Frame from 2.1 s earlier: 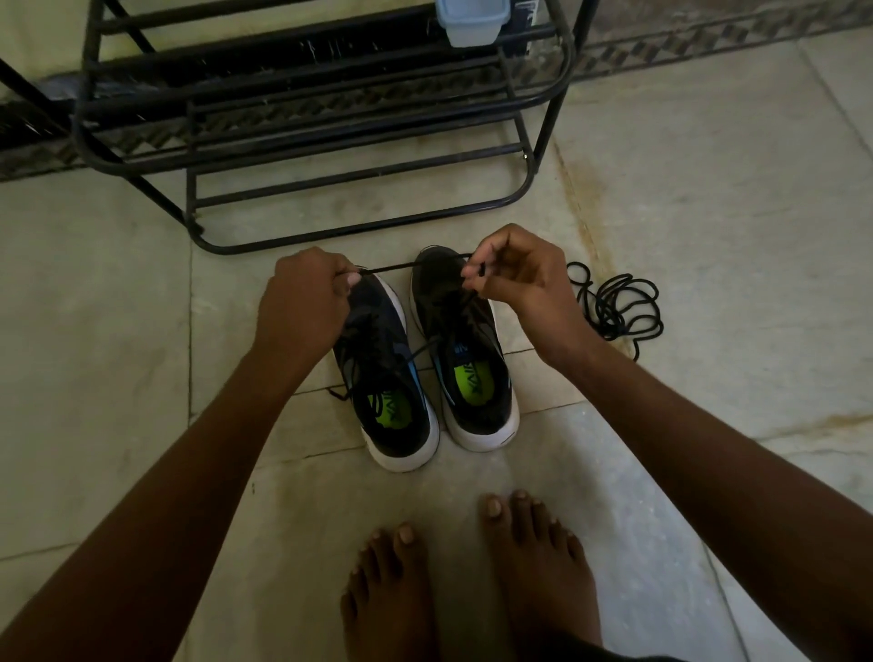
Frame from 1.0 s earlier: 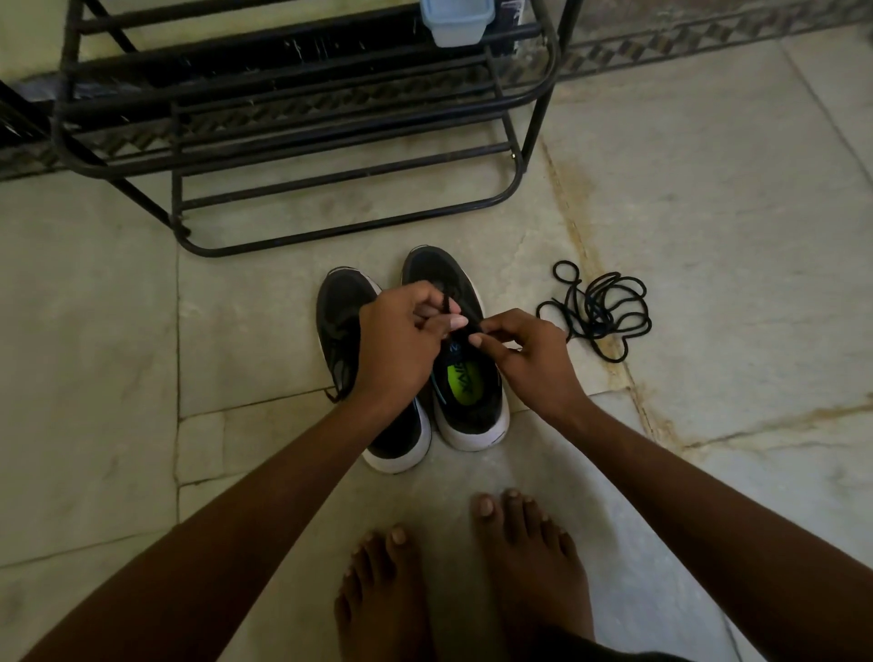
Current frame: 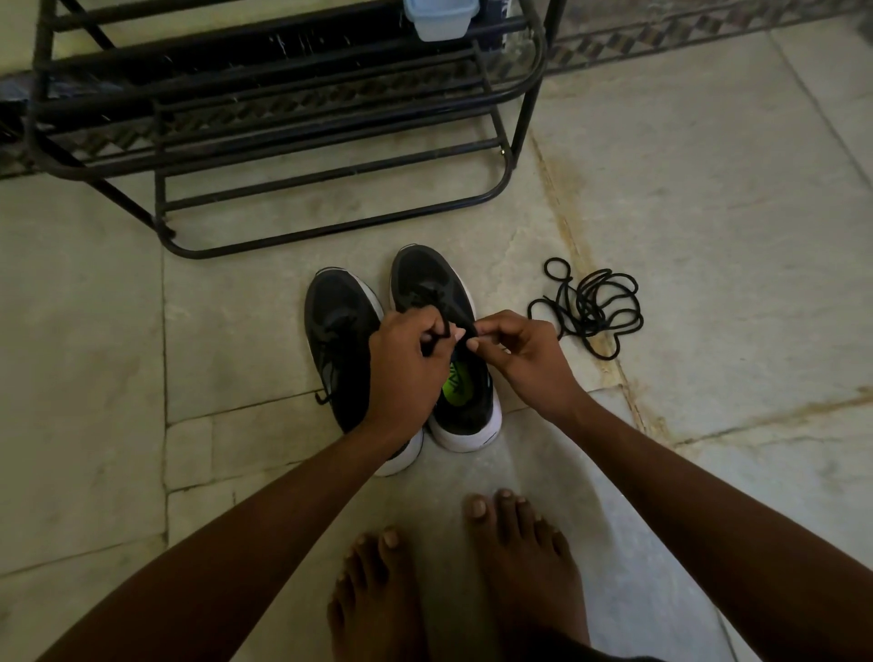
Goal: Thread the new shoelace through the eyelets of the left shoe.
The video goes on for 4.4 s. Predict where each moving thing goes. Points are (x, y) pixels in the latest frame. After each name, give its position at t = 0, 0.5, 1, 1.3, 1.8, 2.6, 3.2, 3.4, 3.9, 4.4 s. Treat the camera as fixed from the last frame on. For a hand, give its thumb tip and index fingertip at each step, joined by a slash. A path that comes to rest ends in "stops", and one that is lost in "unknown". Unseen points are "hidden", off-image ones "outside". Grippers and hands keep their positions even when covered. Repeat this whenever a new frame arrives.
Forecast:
left hand: (457, 327)/(441, 344) (456, 324)/(445, 343) (455, 333)/(449, 342) (452, 327)/(449, 334) (440, 323)/(446, 327) (454, 321)/(449, 316) (457, 322)/(453, 317) (458, 325)/(453, 319) (457, 328)/(453, 321) (451, 329)/(446, 327)
right hand: (474, 342)/(471, 330) (473, 342)/(473, 331) (472, 343)/(473, 331) (474, 342)/(473, 331) (474, 343)/(473, 332) (476, 343)/(473, 333) (480, 337)/(472, 336) (479, 338)/(472, 336) (483, 326)/(470, 324) (476, 326)/(468, 328)

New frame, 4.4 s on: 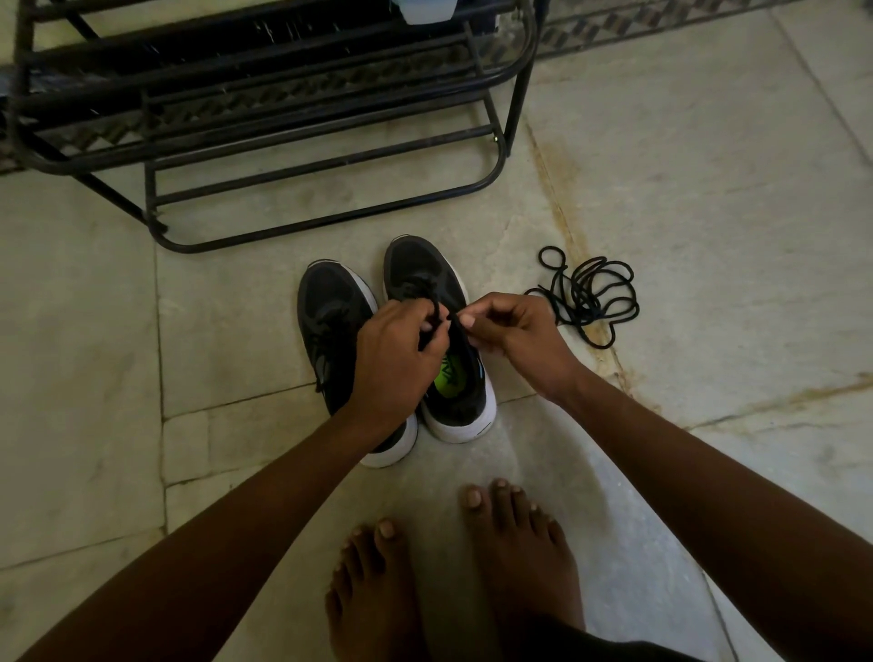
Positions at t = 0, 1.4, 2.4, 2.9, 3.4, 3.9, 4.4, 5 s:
left hand: (443, 320)/(438, 317) (448, 306)/(445, 296) (443, 307)/(439, 298) (447, 311)/(442, 302) (445, 322)/(443, 318) (437, 313)/(440, 304) (434, 335)/(446, 316) (455, 319)/(450, 310)
right hand: (468, 316)/(461, 319) (466, 338)/(462, 317) stops

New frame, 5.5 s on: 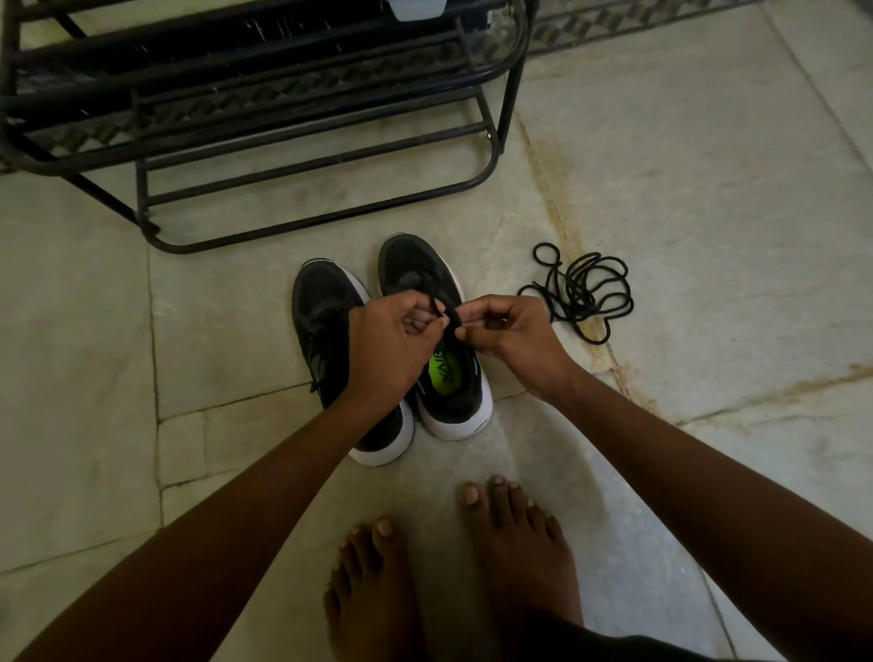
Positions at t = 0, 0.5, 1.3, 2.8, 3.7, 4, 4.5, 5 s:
black shoelace threaded in sneaker: (445, 310) (449, 312) (448, 312) (453, 300) (433, 311) (433, 296) (422, 263) (410, 242)
left hand: (442, 315)/(439, 306) (446, 312)/(441, 309) (443, 316)/(436, 312) (435, 351)/(412, 307) (369, 257)/(414, 237) (379, 227)/(398, 232) (367, 173)/(388, 168) (365, 130)/(368, 125)
right hand: (464, 333)/(458, 317) (465, 330)/(460, 316) (466, 317)/(461, 321) (471, 253)/(474, 270) (506, 258)/(467, 248) (476, 226)/(479, 260) (456, 155)/(433, 160) (430, 120)/(407, 143)

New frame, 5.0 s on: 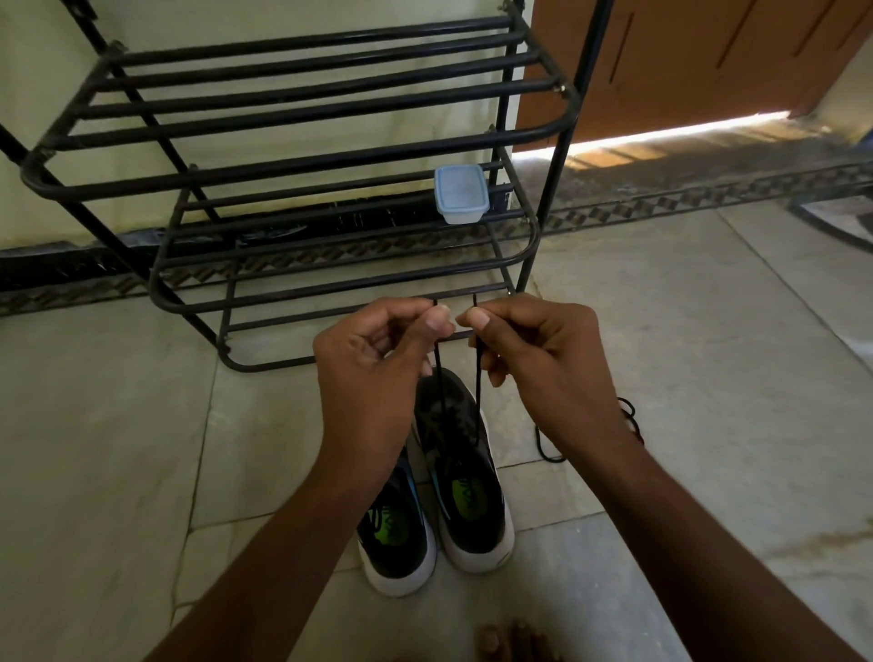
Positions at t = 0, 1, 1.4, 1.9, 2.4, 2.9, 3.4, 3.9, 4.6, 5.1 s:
black shoelace threaded in sneaker: (461, 389) (456, 389) (458, 390) (473, 431) (473, 446) (473, 446) (461, 463) (415, 433) (443, 436) (466, 431)
left hand: (437, 314)/(439, 311) (430, 315)/(429, 311) (435, 319)/(434, 313) (418, 343)/(421, 341) (467, 473)/(440, 469) (475, 467)/(471, 477) (467, 439)/(474, 431) (387, 421)/(393, 419) (432, 391)/(437, 408) (459, 437)/(452, 435)
right hand: (480, 310)/(463, 322) (464, 316)/(460, 310) (469, 318)/(468, 308) (494, 339)/(490, 353) (489, 461)/(488, 452) (491, 448)/(499, 462) (465, 474)/(461, 494) (436, 467)/(473, 451) (468, 438)/(460, 443) (489, 421)/(477, 423)

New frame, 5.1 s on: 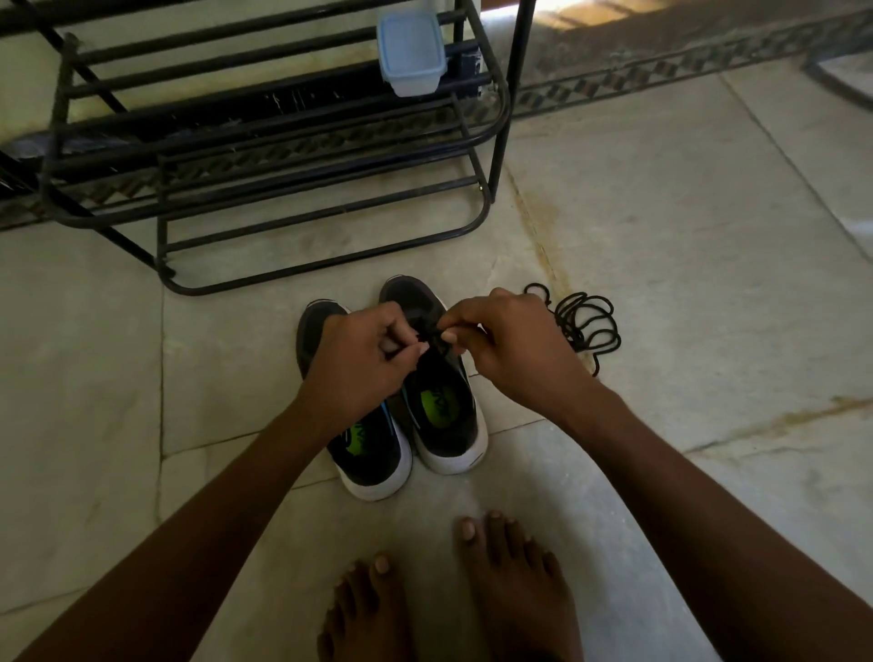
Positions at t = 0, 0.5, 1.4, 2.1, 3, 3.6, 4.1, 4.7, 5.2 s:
black shoelace threaded in sneaker: (430, 338) (436, 342) (424, 358) (429, 359) (436, 360) (432, 359) (434, 352) stops
left hand: (423, 346)/(415, 344) (420, 350)/(409, 336) (332, 362)/(320, 374) (328, 366)/(321, 373) (416, 372)/(416, 340) (398, 364)/(386, 370) (402, 327)/(417, 327) (423, 360)/(428, 357) (434, 370)/(423, 333)
right hand: (453, 326)/(440, 329) (465, 333)/(457, 336) (547, 346)/(541, 337) (560, 340)/(557, 328) (458, 383)/(466, 366) (459, 374)/(469, 375) (465, 323)/(452, 360) (443, 353)/(434, 343) (440, 355)/(434, 350)

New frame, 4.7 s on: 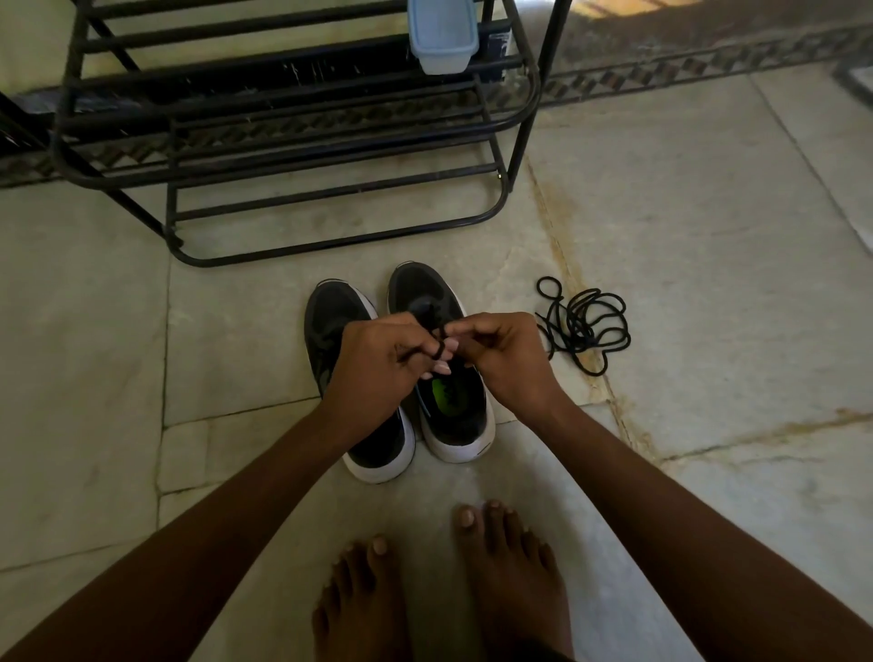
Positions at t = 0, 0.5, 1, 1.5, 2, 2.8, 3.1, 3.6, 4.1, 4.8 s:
left hand: (435, 347)/(440, 344) (446, 357)/(436, 320) (430, 338)/(430, 333) (412, 316)/(407, 320) (430, 290)/(425, 296) (424, 305)/(426, 310) (430, 307)/(425, 313) (444, 297)/(440, 316) (451, 307)/(446, 332) (447, 351)/(442, 340)
right hand: (455, 341)/(446, 330) (452, 343)/(446, 338) (453, 330)/(458, 334) (471, 339)/(460, 331) (459, 342)/(454, 336) (483, 354)/(467, 357) (468, 357)/(464, 354) (454, 342)/(447, 341) (469, 329)/(463, 328) (456, 333)/(454, 328)

